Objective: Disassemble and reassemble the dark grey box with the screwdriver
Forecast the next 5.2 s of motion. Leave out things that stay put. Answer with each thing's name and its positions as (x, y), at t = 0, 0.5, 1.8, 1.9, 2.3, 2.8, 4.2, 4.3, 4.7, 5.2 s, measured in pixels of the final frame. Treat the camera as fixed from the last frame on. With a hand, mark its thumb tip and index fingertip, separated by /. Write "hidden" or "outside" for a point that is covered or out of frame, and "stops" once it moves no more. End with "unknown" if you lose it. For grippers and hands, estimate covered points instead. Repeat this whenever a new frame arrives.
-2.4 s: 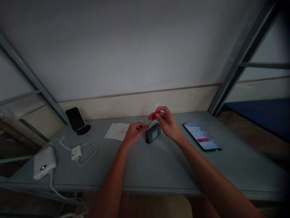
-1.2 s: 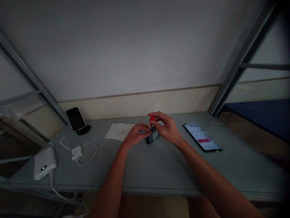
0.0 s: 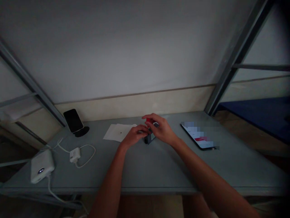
left hand: (149, 134)/(150, 133) (149, 134)/(150, 133) (148, 134)/(149, 134) (148, 135)/(149, 134) (148, 134)/(150, 135) (148, 134)/(150, 135) (148, 135)/(150, 135) (148, 135)/(150, 135) (148, 135)/(150, 135) (144, 130)/(145, 128)
right hand: (147, 123)/(142, 119) (148, 122)/(143, 121) (146, 123)/(147, 120) (146, 122)/(147, 120) (145, 124)/(144, 120) (145, 123)/(148, 120) (148, 122)/(151, 120) (148, 122)/(150, 119) (147, 123)/(145, 122) (149, 119)/(150, 115)

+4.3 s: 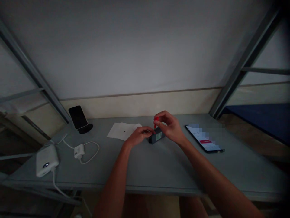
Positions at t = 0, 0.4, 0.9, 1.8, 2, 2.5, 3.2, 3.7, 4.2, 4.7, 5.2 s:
red-handled screwdriver: (156, 122) (153, 123) (157, 119) (173, 114) (174, 113) (172, 113) (167, 115) (166, 116) (172, 114) (177, 113) (177, 113)
left hand: (153, 135)/(155, 135) (153, 135)/(155, 136) (149, 130)/(150, 128) (138, 123)/(140, 124) (157, 122)/(158, 124) (164, 124)/(163, 126) (162, 127)/(162, 129) (162, 126)/(162, 129) (163, 126)/(165, 128) (163, 137)/(165, 139) (163, 136)/(166, 136)
right hand: (154, 122)/(156, 120) (154, 123)/(151, 122) (156, 119)/(156, 115) (175, 108)/(176, 106) (177, 107)/(178, 105) (173, 109)/(174, 106) (167, 112)/(168, 109) (166, 113)/(167, 109) (175, 108)/(176, 106) (181, 106)/(181, 105) (181, 107)/(181, 105)

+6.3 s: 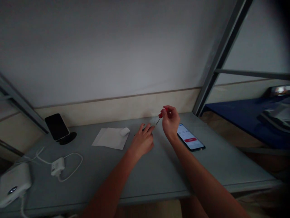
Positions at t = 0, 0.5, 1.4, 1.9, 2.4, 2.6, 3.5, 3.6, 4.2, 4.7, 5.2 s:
red-handled screwdriver: (161, 116) (155, 116) (151, 117) (152, 117) (150, 117) (150, 117) (152, 119) (151, 119) (158, 120) (155, 124) (155, 122)
left hand: (153, 141)/(152, 138) (148, 127)/(147, 127) (150, 127)/(150, 126) (150, 125)/(151, 127) (150, 126)/(151, 128) (149, 126)/(151, 129) (151, 132)/(154, 130) (150, 132)/(153, 130) (145, 128)/(146, 126) (150, 140)/(150, 128) (143, 126)/(145, 125)
right hand: (164, 110)/(164, 108) (157, 112)/(158, 109) (152, 116)/(150, 113) (151, 115)/(150, 111) (150, 116)/(148, 113) (149, 116)/(148, 114) (150, 117)/(149, 114) (150, 117)/(149, 114) (160, 113)/(160, 113) (156, 118)/(156, 118) (156, 116)/(156, 114)

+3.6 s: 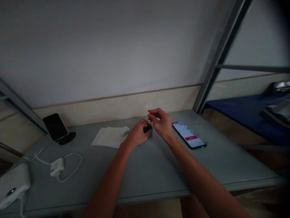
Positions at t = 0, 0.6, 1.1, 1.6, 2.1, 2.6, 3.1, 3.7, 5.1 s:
red-handled screwdriver: (151, 117) (158, 117) (155, 121) (155, 120) (152, 118) stops
dark grey box: (146, 131) (143, 134) (146, 133) (140, 131) (144, 132) (145, 133) stops
left hand: (150, 130)/(153, 128) (144, 126)/(146, 125) (150, 138)/(149, 127) (143, 124)/(144, 123) (147, 127)/(150, 126) (148, 129)/(152, 128) stops
right hand: (150, 115)/(149, 112) (159, 111)/(160, 111) (156, 116)/(156, 116) (156, 113)/(156, 112) (153, 114)/(152, 111) (150, 114)/(149, 112) (151, 113)/(149, 111) (150, 115)/(149, 115) (150, 115)/(144, 114)

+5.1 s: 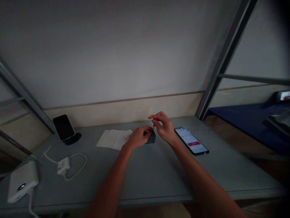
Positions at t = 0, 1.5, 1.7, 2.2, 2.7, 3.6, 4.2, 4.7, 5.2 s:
red-handled screwdriver: (155, 122) (153, 124) (152, 122) (154, 121) (159, 120) (160, 123) (158, 120) (148, 123) (149, 124)
dark grey box: (150, 138) (151, 138) (151, 137) (151, 138) (149, 140) (145, 141) (144, 141) (152, 141) (151, 141)
left hand: (151, 133)/(155, 132) (153, 133)/(153, 133) (153, 133)/(153, 134) (153, 132)/(153, 133) (150, 131)/(150, 133) (116, 140)/(118, 140) (140, 145)/(142, 137) (146, 138)/(148, 133) (146, 134)/(150, 133)
right hand: (154, 120)/(149, 118) (153, 121)/(148, 120) (152, 122)/(148, 119) (153, 121)/(149, 119) (161, 115)/(158, 113) (162, 117)/(159, 115) (162, 116)/(159, 115) (149, 122)/(147, 120) (150, 122)/(147, 120)

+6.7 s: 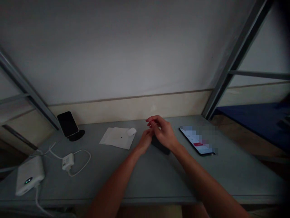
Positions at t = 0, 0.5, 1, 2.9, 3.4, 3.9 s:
red-handled screwdriver: (151, 123) (155, 122) (153, 123) (155, 120) (158, 119) (160, 119)
left hand: (155, 129)/(158, 134) (154, 129)/(157, 134) (154, 130)/(156, 133) (155, 131)/(157, 134) (155, 132)/(157, 134) (144, 126)/(147, 126)
right hand: (152, 122)/(147, 121) (156, 119)/(151, 117) (153, 121)/(148, 118) (155, 119)/(151, 115) (157, 118)/(154, 114) (161, 115)/(159, 111)

